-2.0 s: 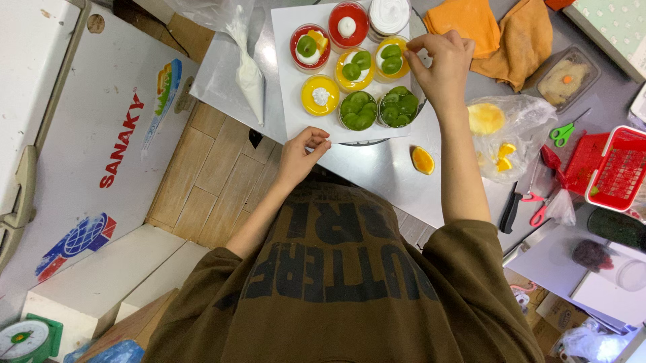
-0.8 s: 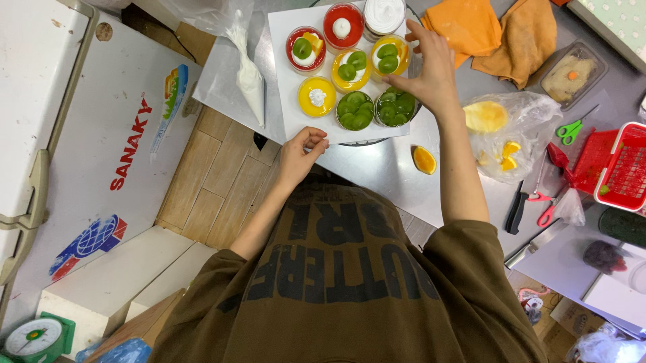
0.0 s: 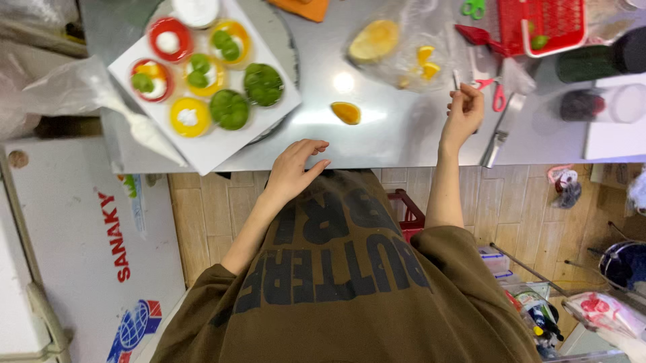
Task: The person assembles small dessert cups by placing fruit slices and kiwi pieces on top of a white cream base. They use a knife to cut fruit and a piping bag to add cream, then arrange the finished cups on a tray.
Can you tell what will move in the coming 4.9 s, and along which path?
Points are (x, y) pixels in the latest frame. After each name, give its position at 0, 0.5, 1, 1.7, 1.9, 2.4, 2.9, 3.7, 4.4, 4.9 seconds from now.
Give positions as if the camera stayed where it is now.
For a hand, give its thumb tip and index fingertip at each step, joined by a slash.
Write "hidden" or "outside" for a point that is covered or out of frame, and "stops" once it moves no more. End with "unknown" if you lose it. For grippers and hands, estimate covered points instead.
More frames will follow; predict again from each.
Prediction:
small orange slice: (425, 53) (438, 62) (468, 74) (488, 96) (474, 79) (439, 57) (439, 56) (445, 57) (328, 153) (145, 101)
black-handled knife: (456, 83) (456, 83) (456, 83) (456, 83) (470, 94) (470, 100) (447, 79) (449, 80) (466, 62) (466, 62)
left hand: (328, 163)/(326, 145) (405, 176)/(404, 158) (410, 145)/(404, 126) (453, 116)/(450, 88) (449, 91)/(448, 67) (422, 66)/(423, 52) (416, 70)/(421, 56) (425, 74)/(425, 57) (328, 153)/(318, 131) (169, 97)/(153, 76)
right hand: (457, 94)/(460, 88) (429, 68)/(430, 52) (463, 71)/(463, 74) (452, 107)/(448, 101) (467, 122)/(490, 95) (475, 119)/(483, 102) (475, 97)/(475, 88) (476, 101)/(478, 89) (426, 102)/(431, 79) (329, 104)/(326, 85)

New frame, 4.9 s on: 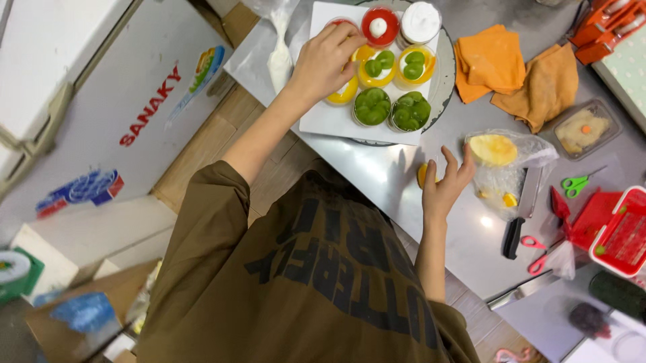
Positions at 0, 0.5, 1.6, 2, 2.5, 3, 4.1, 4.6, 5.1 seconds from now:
small orange slice: (355, 54) hidden hidden (373, 48) hidden hidden (353, 55) stops
left hand: (351, 62)/(362, 41) (358, 51)/(372, 40) (362, 51)/(374, 49) (360, 69)/(375, 43) (369, 65)/(372, 47) (369, 63)/(376, 45) (310, 120)/(307, 110) (373, 169)/(365, 162) (377, 181)/(368, 177)
right hand: (431, 163)/(443, 150) (431, 156)/(442, 145) (390, 71)/(393, 62) (393, 75)/(396, 64) (392, 74)/(396, 61) (392, 77)/(397, 61) (457, 174)/(462, 166) (445, 188)/(448, 179) (450, 199)/(453, 187)

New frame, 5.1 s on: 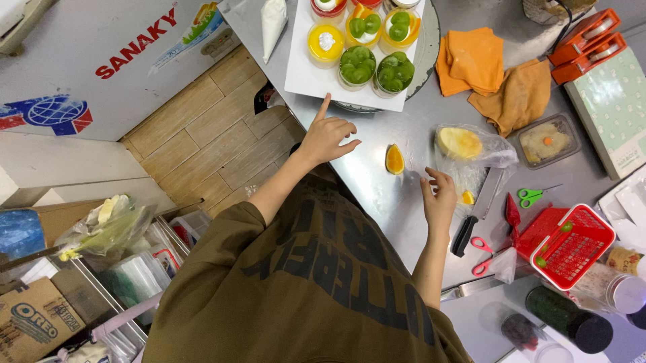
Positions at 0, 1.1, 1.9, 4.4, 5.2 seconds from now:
yellow dessert cup with cream: (326, 43) (320, 61) (207, 108) (201, 88) (305, 209)
left hand: (358, 142)/(350, 137) (337, 76)/(293, 37) (211, 131)/(159, 86) (209, 104)/(167, 55) (289, 220)/(323, 193)
right hand: (421, 180)/(427, 169) (413, 199)/(419, 187) (229, 131)/(226, 102) outside (386, 291)/(413, 287)

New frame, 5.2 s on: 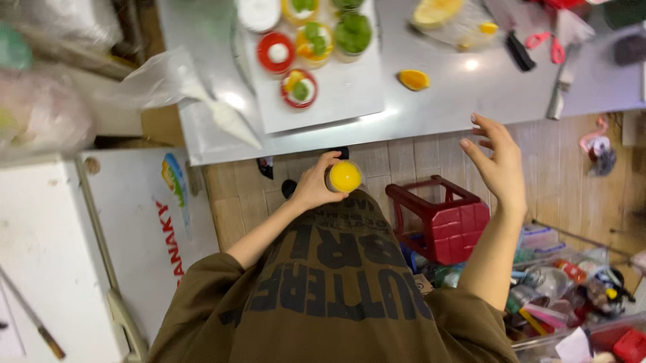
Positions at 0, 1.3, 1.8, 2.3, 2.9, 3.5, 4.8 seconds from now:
yellow dessert cup with cream: (343, 176) (389, 109) (389, 109) (389, 109) (389, 109) (389, 109) (441, 111)
bright orange cloth: hidden outside (498, 63) outside outside hidden hidden
piping bag of white cream: (230, 119) (230, 119) (230, 119) (230, 119) (206, 107) (359, 107) (526, 98)
left hand: (346, 195)/(338, 152) (433, 98)/(432, 63) (507, 46)/(497, 31) (311, 137)/(290, 128) (232, 108)/(186, 104) (362, 134)/(344, 93) (433, 131)/(431, 92)
right hand: (462, 140)/(473, 112) outside (477, 103)/(483, 90) outside (465, 56)/(485, 37) (396, 151)/(397, 92) (565, 84)/(558, 82)

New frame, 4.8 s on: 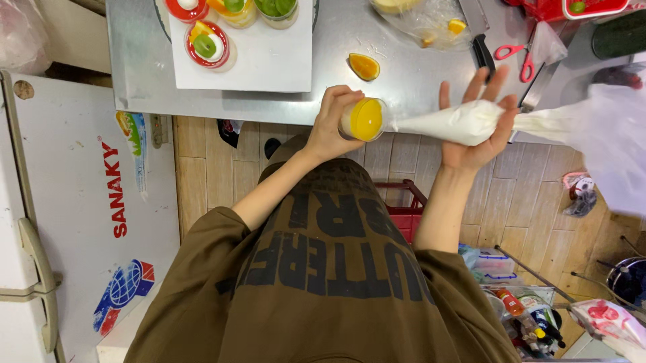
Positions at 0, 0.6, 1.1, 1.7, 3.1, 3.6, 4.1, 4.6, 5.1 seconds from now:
yellow dessert cup with cream: (364, 119) (376, 116) (379, 119) (378, 121) (374, 118) (376, 121) (378, 132) (375, 125) (375, 125)
piping bag of white cream: (466, 123) (457, 134) (459, 133) (461, 123) (437, 137) (464, 131) (454, 108) (458, 122) (451, 139)
left hand: (365, 139)/(359, 95) (379, 137)/(368, 89) (381, 141)/(374, 91) (379, 143)/(371, 94) (381, 140)/(365, 89) (381, 141)/(367, 90) (383, 150)/(371, 100) (379, 145)/(365, 95) (382, 143)/(365, 93)
right hand: (519, 116)/(506, 112) (561, 141)/(489, 139) (568, 148)/(498, 140) (578, 132)/(506, 127) (557, 128)/(480, 142) (587, 120)/(514, 131) (586, 99)/(507, 110) (592, 129)/(512, 126) (594, 131)/(514, 142)

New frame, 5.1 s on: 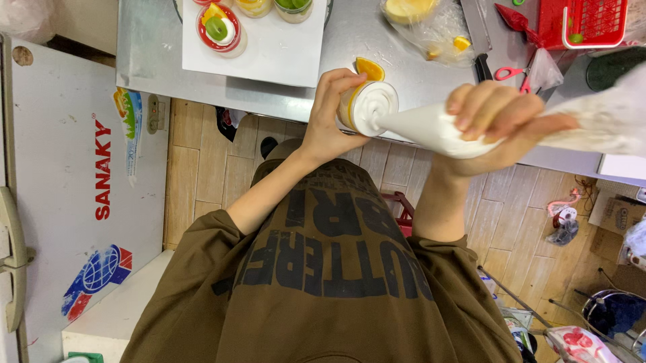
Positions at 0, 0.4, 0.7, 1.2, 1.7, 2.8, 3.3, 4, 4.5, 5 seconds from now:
yellow dessert cup with cream: (370, 108) (372, 110) (375, 110) (373, 107) (372, 110) (412, 120) (412, 120) (412, 120) (412, 120) hidden
piping bag of white cream: (444, 129) (454, 116) (456, 119) (458, 134) (470, 142) (492, 192) (423, 70) (169, 100) (295, 113) (374, 58)
left hand: (377, 133)/(364, 79) (376, 136)/(367, 81) (379, 136)/(370, 83) (378, 134)/(369, 80) (381, 139)/(368, 83) (377, 114)/(385, 95) (293, 117)/(296, 93) (110, 202)/(90, 169) (173, 48)/outside unknown
right hand: (579, 128)/(504, 135) (580, 130)/(506, 125) (576, 140)/(507, 128) (574, 166)/(506, 149) (598, 167)/(528, 154) (568, 216)/(531, 208) (460, 64)/(472, 45) (170, 70)/(182, 51) (310, 102)/(320, 83) (400, 47)/(403, 34)

